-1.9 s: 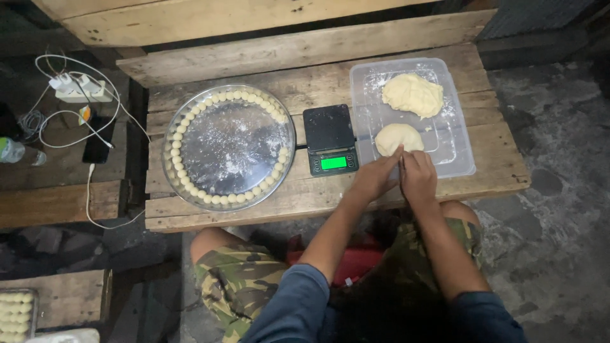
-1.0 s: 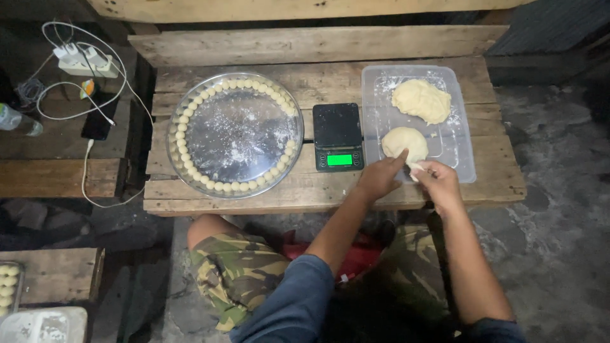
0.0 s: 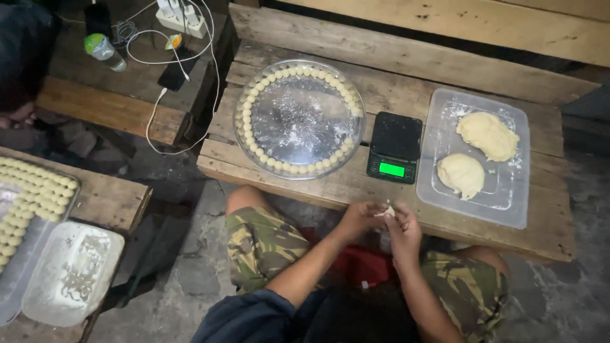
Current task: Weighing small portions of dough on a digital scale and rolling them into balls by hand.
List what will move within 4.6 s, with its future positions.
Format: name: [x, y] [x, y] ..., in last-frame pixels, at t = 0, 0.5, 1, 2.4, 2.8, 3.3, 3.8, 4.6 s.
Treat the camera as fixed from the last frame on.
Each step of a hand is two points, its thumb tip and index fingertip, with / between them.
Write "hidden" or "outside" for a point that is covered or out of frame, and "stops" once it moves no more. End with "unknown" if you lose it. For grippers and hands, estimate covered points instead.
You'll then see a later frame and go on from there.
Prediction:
small dough piece: [387, 212] [417, 165] [399, 139] [399, 139] [399, 139] [395, 137] [399, 136] [393, 137]
left hand: [388, 219]/[387, 209] [375, 229]/[373, 213] [368, 238]/[364, 226] [366, 236]/[365, 228] [365, 236]/[364, 228] [358, 232]/[357, 230] stops
right hand: [389, 215]/[397, 204] [418, 168]/[422, 173] [419, 156]/[422, 151] [470, 200]/[472, 200] [439, 168]/[437, 164] [403, 133]/[401, 137] [449, 161]/[450, 159] [404, 141]/[401, 141]

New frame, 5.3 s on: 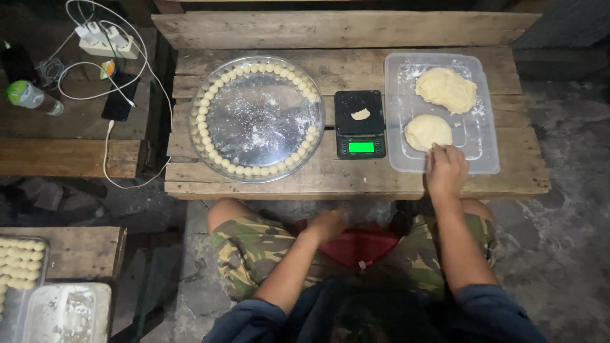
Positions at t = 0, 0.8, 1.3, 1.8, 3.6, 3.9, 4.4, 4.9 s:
small dough piece: [360, 114] [360, 114] [360, 114] [342, 138] hidden hidden hidden hidden
left hand: [345, 225]/[345, 221] [346, 224]/[345, 214] [348, 224]/[343, 218] [342, 207]/[349, 204] [338, 222]/[357, 190] [334, 220]/[358, 186] [336, 223]/[353, 184] [342, 220]/[361, 187]
right hand: [429, 151]/[432, 146] [432, 148]/[437, 148] [369, 114]/[379, 115] [346, 137]/[353, 131] [364, 277]/[371, 205] [360, 273]/[365, 212] [359, 296]/[362, 223] [367, 265]/[378, 202]

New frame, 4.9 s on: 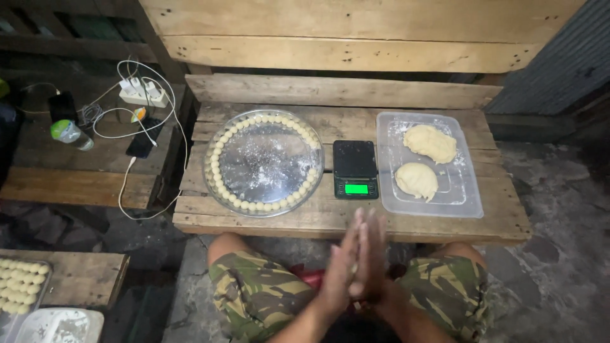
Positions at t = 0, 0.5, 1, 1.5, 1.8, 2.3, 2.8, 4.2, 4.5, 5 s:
small dough piece: hidden hidden [353, 259] [324, 232] [320, 206] [314, 166] hidden [313, 167] stops
left hand: [339, 246]/[357, 218] [350, 293]/[355, 248] [355, 240]/[357, 218] [320, 212]/[330, 222] [292, 147]/[299, 153] [315, 148]/[320, 158] [317, 157]/[318, 149] [407, 249]/[413, 217] [409, 252]/[413, 216] [411, 253]/[414, 215]
right hand: [360, 283]/[370, 226] [351, 279]/[351, 245] [349, 270]/[362, 224] [372, 255]/[391, 211] [405, 227]/[419, 209] [396, 231]/[403, 212] [391, 227]/[397, 213] [419, 195]/[425, 187] [421, 202]/[423, 198] [418, 198]/[420, 194]

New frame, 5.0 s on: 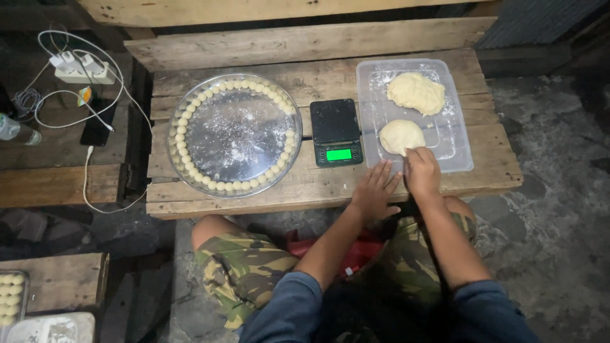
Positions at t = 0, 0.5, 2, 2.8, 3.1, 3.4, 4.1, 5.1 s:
small dough piece: hidden [405, 154] [348, 122] [334, 115] stops
left hand: [399, 212]/[401, 173] [398, 211]/[399, 171] [321, 249]/[323, 232] [315, 245]/[311, 231] [317, 244]/[311, 237] [315, 248]/[311, 235] [317, 247]/[310, 236] [317, 245]/[310, 246]
right hand: [404, 154]/[406, 151] [407, 156]/[408, 152] [346, 119]/[350, 114] [354, 117]/[352, 110] [394, 134]/[405, 124] [409, 156]/[422, 149] [412, 155]/[416, 155] [339, 115]/[341, 114]

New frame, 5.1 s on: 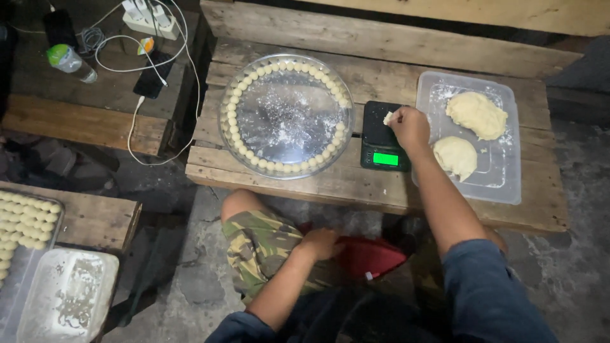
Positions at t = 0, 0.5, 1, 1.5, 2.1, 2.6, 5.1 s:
small dough piece: [389, 118] [388, 119] [388, 119] [388, 118] [355, 205] hidden hidden
left hand: [346, 245]/[335, 244] [346, 245]/[337, 238] [345, 246]/[340, 235] [340, 244]/[334, 242] [333, 194]/[357, 202] [386, 219]/[391, 208] [376, 239]/[388, 224]
right hand: [391, 121]/[393, 121] [435, 134]/[437, 128] [452, 179]/[466, 171] [391, 120]/[406, 108] [357, 205]/[360, 193] [373, 256]/[402, 193] [377, 300]/[391, 234]

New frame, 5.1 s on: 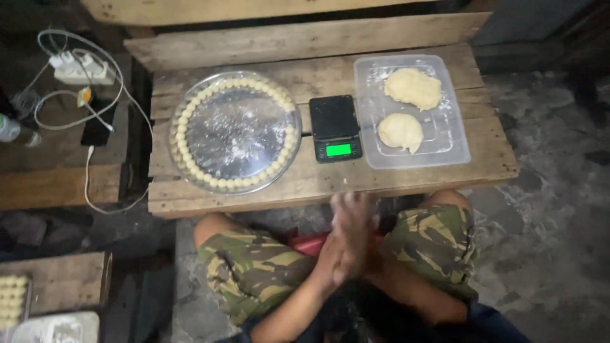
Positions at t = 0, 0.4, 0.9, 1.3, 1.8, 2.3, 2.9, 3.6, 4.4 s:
small dough piece: hidden hidden hidden [272, 162] [281, 138] [289, 115] [291, 120] stops
left hand: [335, 228]/[347, 211] [333, 219]/[348, 200] [314, 214]/[331, 210] [262, 151]/[275, 152] [285, 104]/[288, 109] [285, 114]/[288, 109] [382, 182]/[378, 178] [391, 148]/[404, 126] [393, 153]/[401, 126]
right hand: [337, 285]/[335, 220] [332, 252]/[342, 196] [324, 227]/[338, 199] [366, 206]/[373, 176] [346, 199]/[348, 184] [351, 196]/[349, 181] [407, 157]/[415, 148] [396, 147]/[399, 145] [397, 145]/[398, 145]

